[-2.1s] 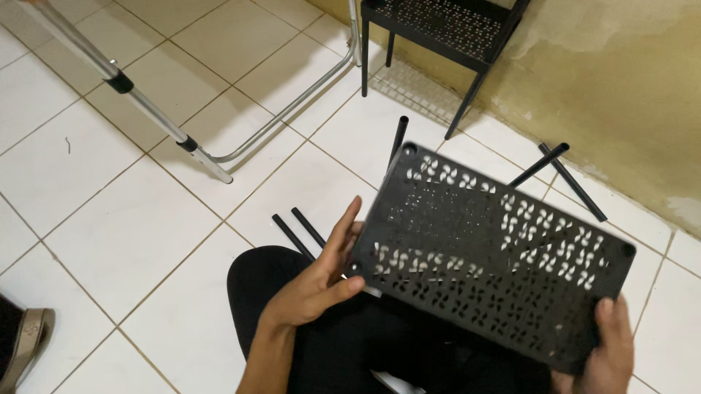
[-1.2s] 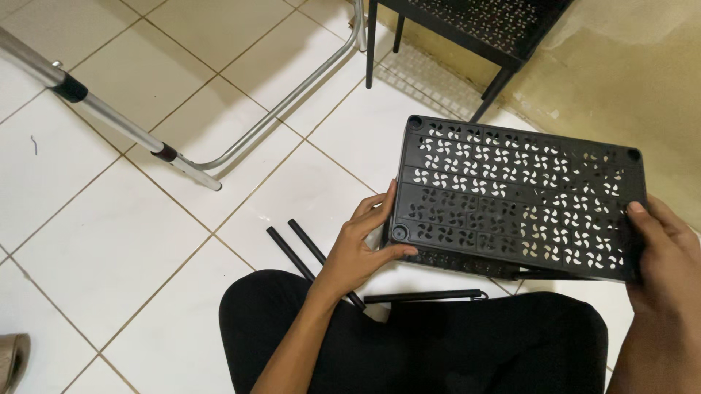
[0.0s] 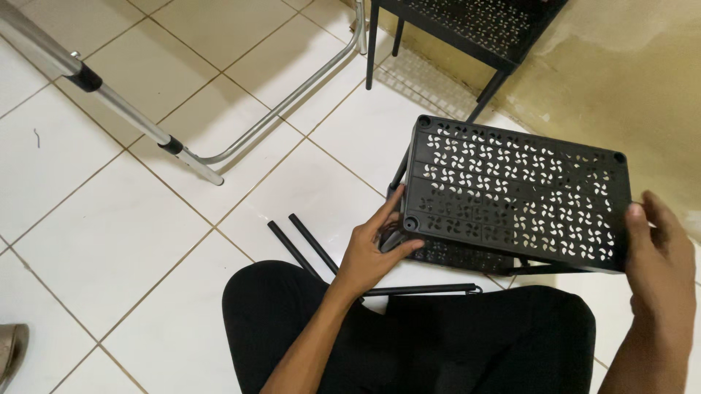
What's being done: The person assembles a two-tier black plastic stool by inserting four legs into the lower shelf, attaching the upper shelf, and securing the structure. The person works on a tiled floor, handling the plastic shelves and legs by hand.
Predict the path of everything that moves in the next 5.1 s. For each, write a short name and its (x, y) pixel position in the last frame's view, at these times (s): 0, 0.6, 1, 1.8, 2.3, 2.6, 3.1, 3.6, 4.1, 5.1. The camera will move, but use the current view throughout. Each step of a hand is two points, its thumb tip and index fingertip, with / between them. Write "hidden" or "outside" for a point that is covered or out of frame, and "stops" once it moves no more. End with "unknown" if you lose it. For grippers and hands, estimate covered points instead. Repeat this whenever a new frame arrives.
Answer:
black perforated plastic shelf: (517, 194) (509, 186) (514, 196) (518, 202) (512, 202) (512, 201) (511, 200) (502, 207) (508, 214) (504, 180)
black shelf with four legs: (455, 250) (459, 246) (452, 258) (424, 235) (443, 256) (442, 254) (441, 256) (440, 259) (403, 255) (432, 259)
left hand: (423, 247)/(401, 183) (406, 229)/(408, 216) (415, 246)/(419, 242) (423, 245)/(420, 242) (426, 246)/(421, 243) (388, 219)/(421, 234) (413, 237)/(414, 207) (391, 225)/(413, 239) (408, 205)/(387, 171) (426, 229)/(427, 230)
right hand: (636, 215)/(651, 202) (531, 272)/(549, 255) (527, 282)/(562, 249) (385, 236)/(399, 236) (395, 202)/(395, 217) (422, 183)/(388, 204) (349, 246)/(349, 218) (487, 283)/(541, 262) (467, 257)/(500, 231) (544, 222)/(531, 211)

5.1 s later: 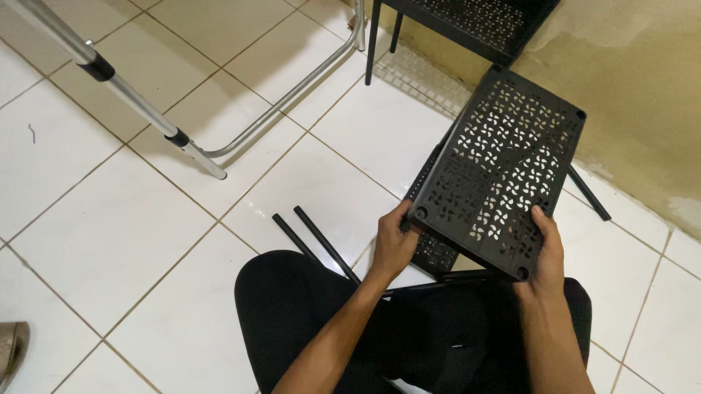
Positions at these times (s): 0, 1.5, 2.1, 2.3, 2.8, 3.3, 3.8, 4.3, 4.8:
black perforated plastic shelf: (498, 172) (496, 156) (494, 166) (494, 166) (500, 162) (473, 173) (441, 149) (464, 145) (489, 174)
black shelf with four legs: (433, 246) (423, 168) (426, 178) (425, 171) (427, 157) (420, 252) (392, 200) (411, 204) (437, 234)
left hand: (426, 218)/(427, 220) (428, 234)/(428, 233) (431, 242)/(431, 234) (435, 237)/(434, 222) (439, 241)/(431, 203) (402, 227)/(408, 210) (427, 247)/(425, 236) (420, 234)/(431, 235) (417, 229)/(420, 217)
right hand: (536, 210)/(523, 201) (407, 230)/(410, 222) (412, 217)/(413, 227) (409, 219)/(407, 224) (371, 218)/(368, 198) (480, 235)/(489, 210) (523, 182)/(541, 157) (456, 239)/(459, 183) (546, 240)/(536, 192)

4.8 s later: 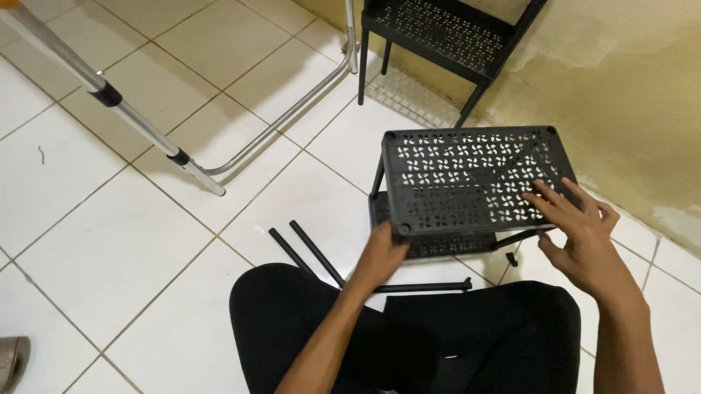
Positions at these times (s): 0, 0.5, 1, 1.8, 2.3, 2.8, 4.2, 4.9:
black perforated plastic shelf: (480, 181) (493, 182) (492, 183) (492, 181) (487, 184) (497, 183) (471, 167) (474, 173)
black shelf with four legs: (433, 239) (400, 223) (399, 226) (397, 223) (398, 223) (399, 218) (405, 195) (412, 169)
left hand: (413, 235)/(416, 223) (435, 257)/(439, 252) (428, 257)/(431, 258) (433, 259)/(431, 254) (428, 253)/(431, 253) (435, 260)/(430, 241) (426, 252)/(425, 256) (433, 248)/(421, 210)
right hand: (536, 242)/(524, 196) (431, 229)/(413, 206) (431, 255)/(417, 224) (432, 267)/(438, 252) (452, 223)/(437, 180) (406, 227)/(422, 166) (420, 264)/(411, 248) (374, 217)/(376, 203)

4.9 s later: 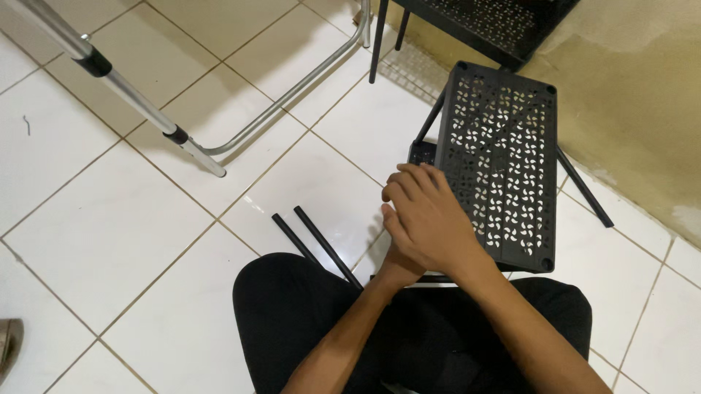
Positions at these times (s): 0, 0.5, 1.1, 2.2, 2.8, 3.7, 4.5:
black perforated plastic shelf: (496, 166) (511, 175) (495, 200) (421, 214) (416, 234) (411, 229) (414, 226)
black shelf with four legs: (427, 159) (435, 200) (470, 186) (553, 126) (447, 170) (439, 166) (442, 159)
left hand: (445, 243)/(433, 202) (457, 274)/(461, 265) (487, 165)/(430, 138) (383, 181)/(359, 162) (342, 173)/(341, 157) (312, 196)/(342, 203) (353, 192)/(355, 192)
right hand: (386, 212)/(388, 195) (513, 203)/(563, 171) (490, 276)/(493, 242) (402, 255)/(391, 233) (476, 232)/(483, 224) (500, 212)/(499, 215) (482, 221)/(487, 224)

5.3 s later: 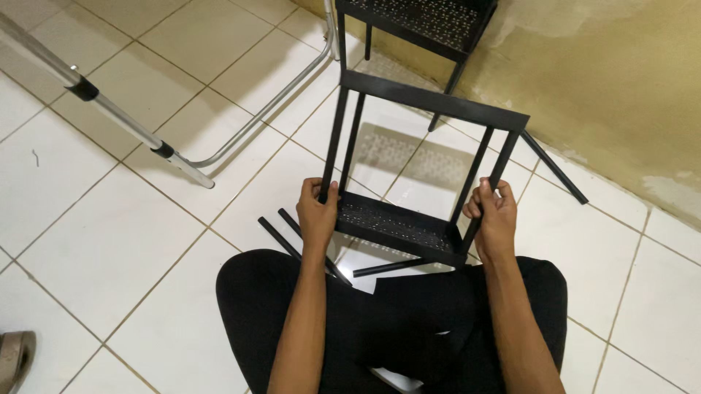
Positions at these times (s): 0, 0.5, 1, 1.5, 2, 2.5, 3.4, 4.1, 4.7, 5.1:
black perforated plastic shelf: (396, 230) (410, 235) (400, 228) (400, 231) (384, 208) (420, 201) (399, 226) (403, 217) stops
black shelf with four legs: (434, 104) (428, 129) (422, 124) (392, 133) (351, 123) (343, 127) (343, 133) stops
black plastic leg tube: (396, 266) (396, 266) (396, 266) (396, 266) (403, 276) (409, 274) (358, 307) (356, 316) (361, 317) (367, 322)
left hand: (335, 179)/(329, 181) (340, 183)/(339, 181) (347, 198)/(326, 170) (331, 207)/(317, 187) (320, 211)/(301, 193) (348, 227)/(346, 208) (311, 196)/(321, 208) (310, 202)/(325, 214) stops
right hand: (484, 181)/(482, 184) (484, 199)/(477, 189) (475, 230)/(492, 206) (421, 256)/(473, 237) (402, 285)/(400, 272) (416, 287)/(411, 269) (380, 329)/(364, 314) (371, 330)/(356, 313) (376, 328)/(357, 312) (386, 335)/(361, 316)

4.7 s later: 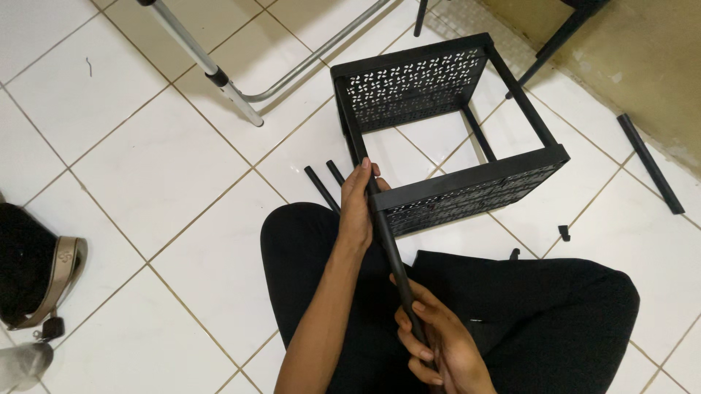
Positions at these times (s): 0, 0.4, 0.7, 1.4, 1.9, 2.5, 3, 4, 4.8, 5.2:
left hand: (364, 158)/(379, 173) (367, 161)/(382, 176) (368, 164)/(383, 178) (370, 168)/(384, 184) (373, 169)/(384, 186) (374, 168)/(384, 181) (378, 170)/(388, 183) (385, 173)/(391, 190) (378, 172)/(384, 190) (377, 174)/(384, 187)
right hand: (417, 300)/(396, 279) (426, 309)/(399, 284) (432, 345)/(408, 323) (415, 340)/(406, 313) (423, 330)/(414, 316) (435, 326)/(405, 309) (422, 300)/(403, 317) (414, 278)/(400, 297) (424, 320)/(407, 329) (422, 304)/(403, 318)

